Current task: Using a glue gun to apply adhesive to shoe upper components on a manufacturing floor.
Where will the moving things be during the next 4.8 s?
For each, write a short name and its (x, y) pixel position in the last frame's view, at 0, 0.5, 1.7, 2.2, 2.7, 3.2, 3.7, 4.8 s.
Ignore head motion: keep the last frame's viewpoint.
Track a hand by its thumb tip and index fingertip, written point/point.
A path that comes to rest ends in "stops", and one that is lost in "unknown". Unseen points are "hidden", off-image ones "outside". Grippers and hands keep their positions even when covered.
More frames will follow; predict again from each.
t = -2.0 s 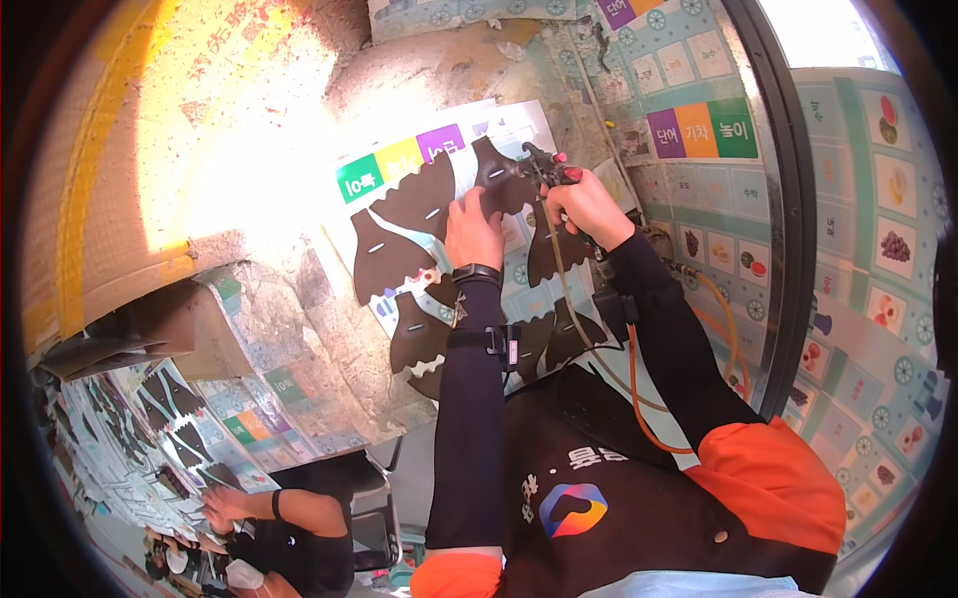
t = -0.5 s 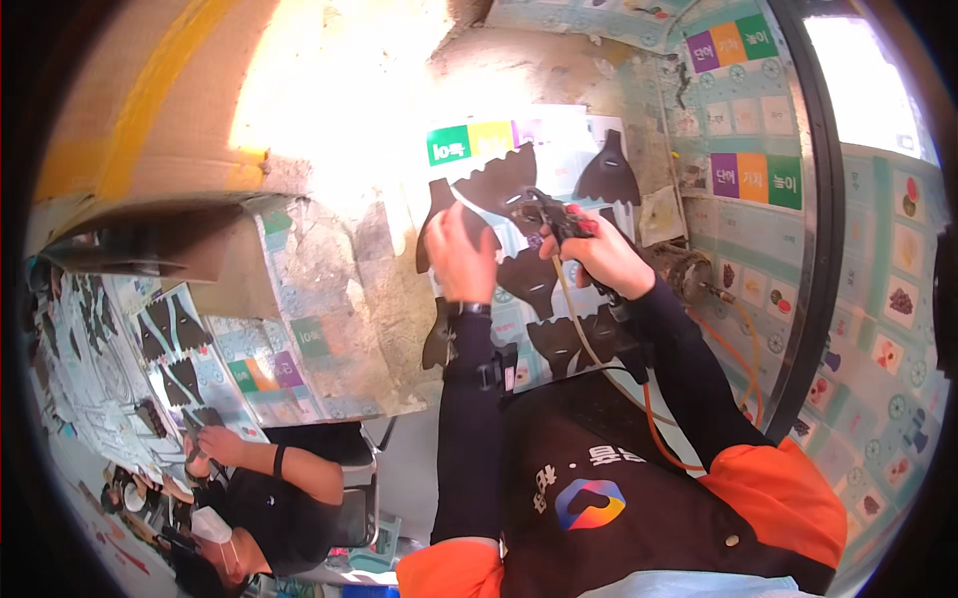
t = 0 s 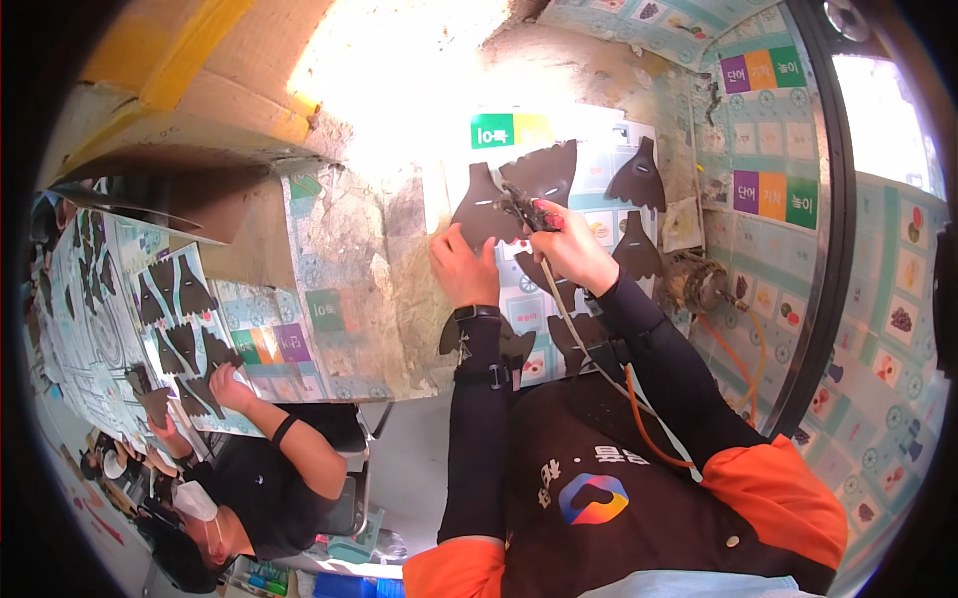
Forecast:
black and red glue spray gun: (534, 215) (531, 218) (683, 341) stops
printed sheet with brown shoe uppers: (554, 251) (554, 251) (543, 240) (534, 235) (542, 243) (540, 244) (563, 250) (563, 250)
right hand: (537, 239)/(526, 226) (538, 241)/(530, 231) (639, 344)/(657, 331) (631, 344)/(638, 336) (627, 245)/(640, 224) (626, 188)/(635, 165) (587, 400)/(574, 395) (593, 299)/(601, 292)

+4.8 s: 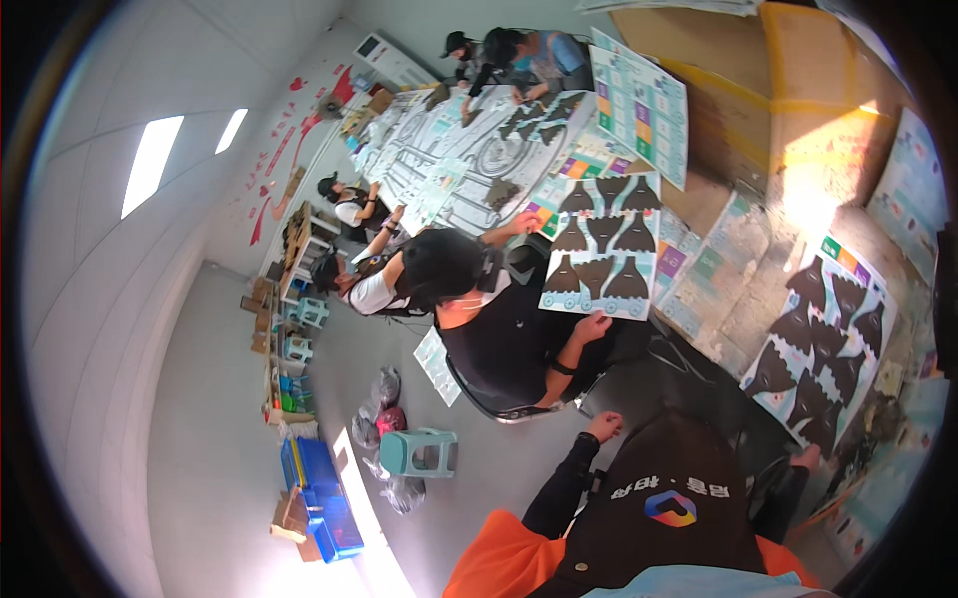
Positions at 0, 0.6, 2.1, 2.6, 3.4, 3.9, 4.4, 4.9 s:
printed sheet with brown shoe uppers: (823, 338) (823, 338) (832, 344) (836, 342) (839, 354) (818, 307) (690, 210) (573, 146)
left hand: (624, 418)/(625, 417) (612, 404)/(611, 404) (606, 417)/(607, 415) (601, 422)/(601, 421) (682, 390)/(686, 385) (605, 425)/(608, 420) (542, 462)/(546, 459) (540, 475)/(543, 473)
right hand: (794, 447)/(801, 449) (804, 461)/(802, 460) (783, 424)/(786, 420) (783, 424)/(785, 422) (782, 456)/(783, 454) (822, 447)/(827, 441) (786, 338)/(791, 331) (667, 211)/(673, 207)

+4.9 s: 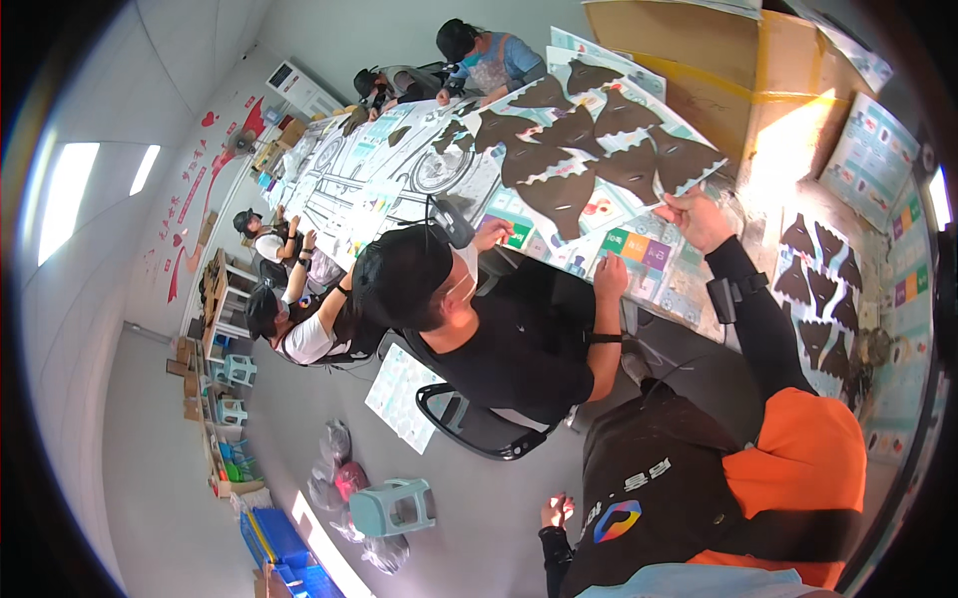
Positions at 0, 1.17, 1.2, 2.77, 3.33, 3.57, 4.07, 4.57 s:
black and red glue spray gun: (859, 371) (859, 371) (859, 371) (859, 371) (859, 371) (859, 371) (859, 371) (871, 388)
printed sheet with brown shoe uppers: (584, 135) (492, 116) (492, 116) hidden (857, 154) (857, 154) hidden hidden
printed sheet with brown shoe uppers: (819, 292) (819, 292) (819, 292) (819, 292) (806, 314) (808, 319) (815, 314) (812, 309)
left hand: (563, 494)/(564, 491) (584, 479)/(584, 480) (583, 478)/(583, 479) (687, 403)/(687, 404) (920, 335)/(922, 335) (939, 343)/(936, 355) (858, 331)/(862, 325) (819, 385)/(832, 370)
right hand: (669, 195)/(674, 191) (559, 205)/(561, 200) (558, 204)/(560, 199) (830, 455)/(830, 451) (826, 389)/(833, 382) (831, 398)/(838, 388) (830, 384)/(840, 377) (836, 419)/(854, 409)

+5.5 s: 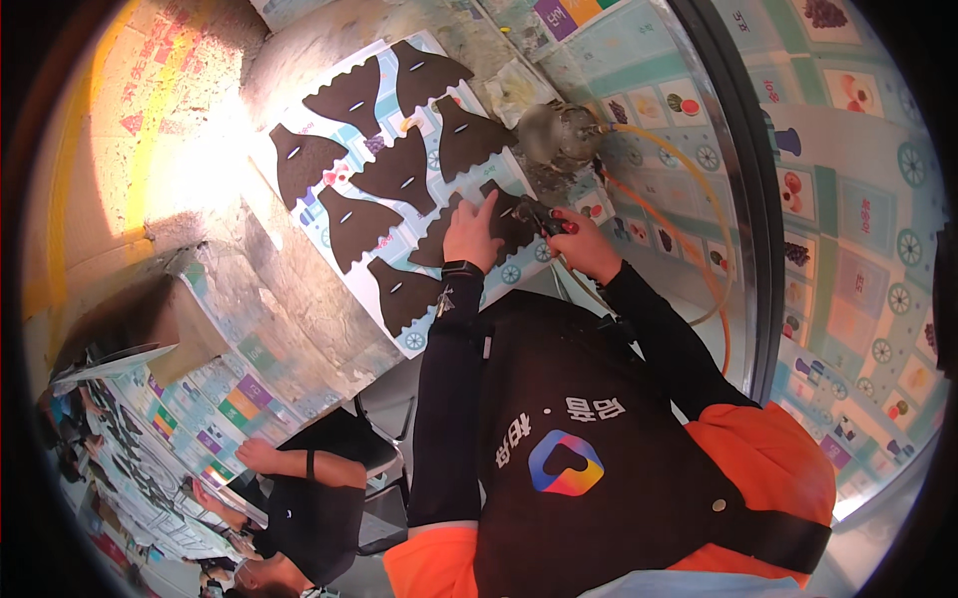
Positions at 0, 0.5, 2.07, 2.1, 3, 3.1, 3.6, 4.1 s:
black and red glue spray gun: (543, 221) (544, 230) (505, 245) (501, 250) (425, 297) (426, 300) (427, 303) (368, 215)
left hand: (498, 244)/(495, 192) (499, 244)/(495, 192) (449, 265)/(440, 235) (447, 266)/(438, 236) (408, 310)/(387, 275) (410, 311)/(388, 275) (399, 302)/(377, 272) (366, 245)/(331, 227)
right hand: (554, 244)/(546, 231) (557, 249)/(547, 234) (520, 265)/(514, 254) (517, 266)/(510, 255) (444, 311)/(435, 303) (443, 314)/(437, 307) (447, 324)/(434, 313) (386, 241)/(384, 230)

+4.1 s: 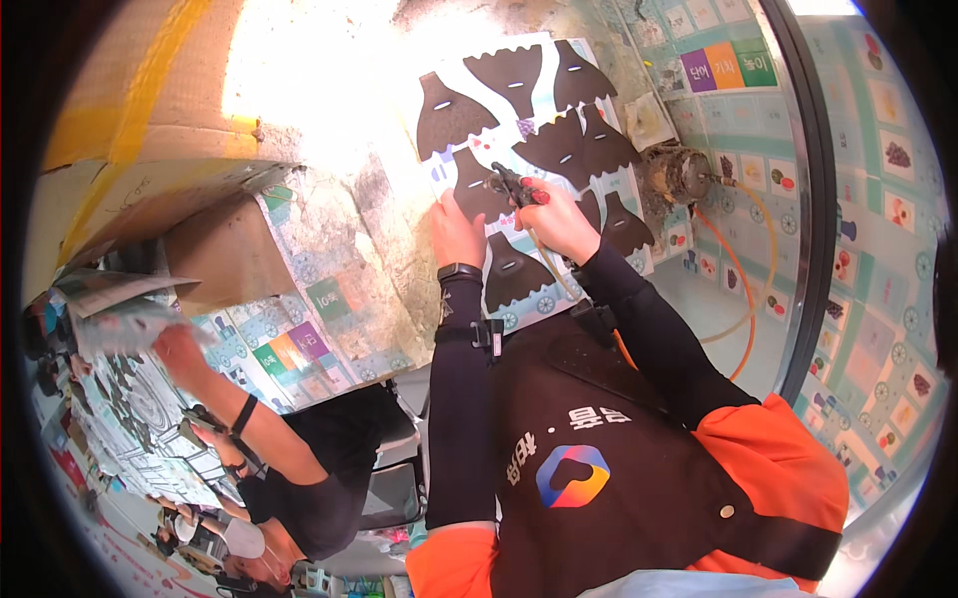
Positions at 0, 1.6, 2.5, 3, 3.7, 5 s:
black and red glue spray gun: (516, 188) (602, 168) (660, 181) (635, 147) (637, 147) (616, 66)
left hand: (478, 217)/(450, 189) (535, 168)/(544, 141) (519, 173)/(501, 160) (587, 192)/(587, 170) (584, 188)/(586, 168) (565, 120)/(559, 93)
right hand: (526, 218)/(520, 207) (610, 195)/(600, 185) (663, 204)/(648, 186) (635, 173)/(629, 162) (643, 174)/(629, 158) (621, 90)/(603, 80)

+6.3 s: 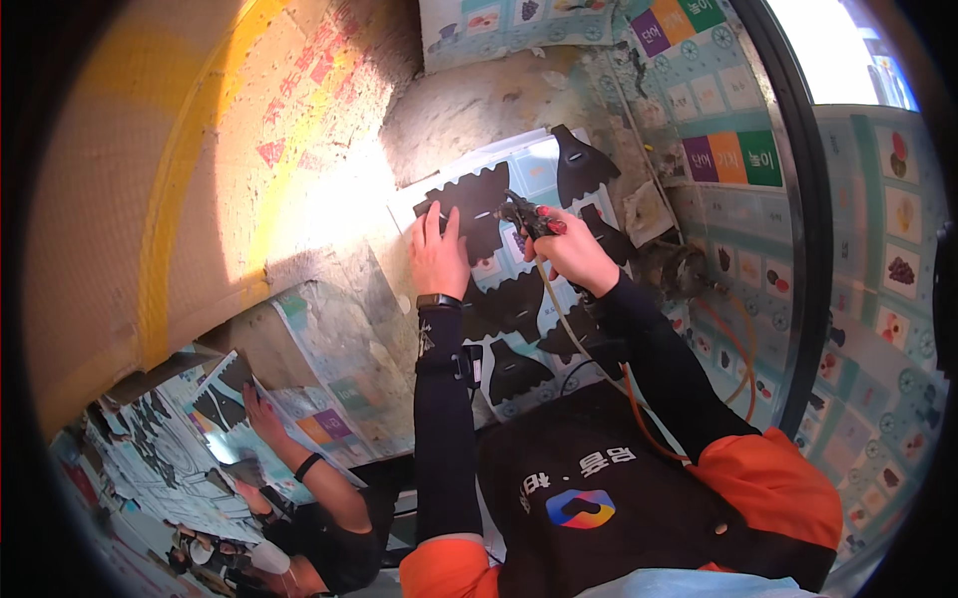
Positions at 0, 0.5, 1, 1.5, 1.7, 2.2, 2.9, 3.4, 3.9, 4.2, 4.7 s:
black and red glue spray gun: (530, 218) (515, 225) (514, 229) (450, 250) (451, 261) (497, 295) (682, 323) (668, 331) (668, 331) (668, 331) hidden
printed sheet with brown shoe uppers: (516, 262) (516, 262) (516, 262) (516, 262) (516, 262) (516, 262) (516, 262) (516, 262) (522, 261) (528, 275) (468, 300)
left hand: (457, 240)/(453, 208) (451, 241)/(459, 209) (444, 246)/(438, 222) (444, 267)/(424, 260) (444, 268)/(423, 261) (439, 265)/(423, 256) (398, 320)/(379, 305) (451, 471)/(447, 467) (461, 486)/(458, 481) (456, 488)/(454, 483) (432, 493)/(424, 485)
right hand: (539, 245)/(528, 233) (531, 248)/(522, 243) (531, 252)/(516, 243) (472, 269)/(462, 257) (475, 274)/(460, 260) (517, 314)/(499, 300) (669, 336)/(681, 314) (571, 361)/(565, 364) (573, 357)/(567, 351) (579, 372)/(573, 364) (602, 379)/(595, 374)

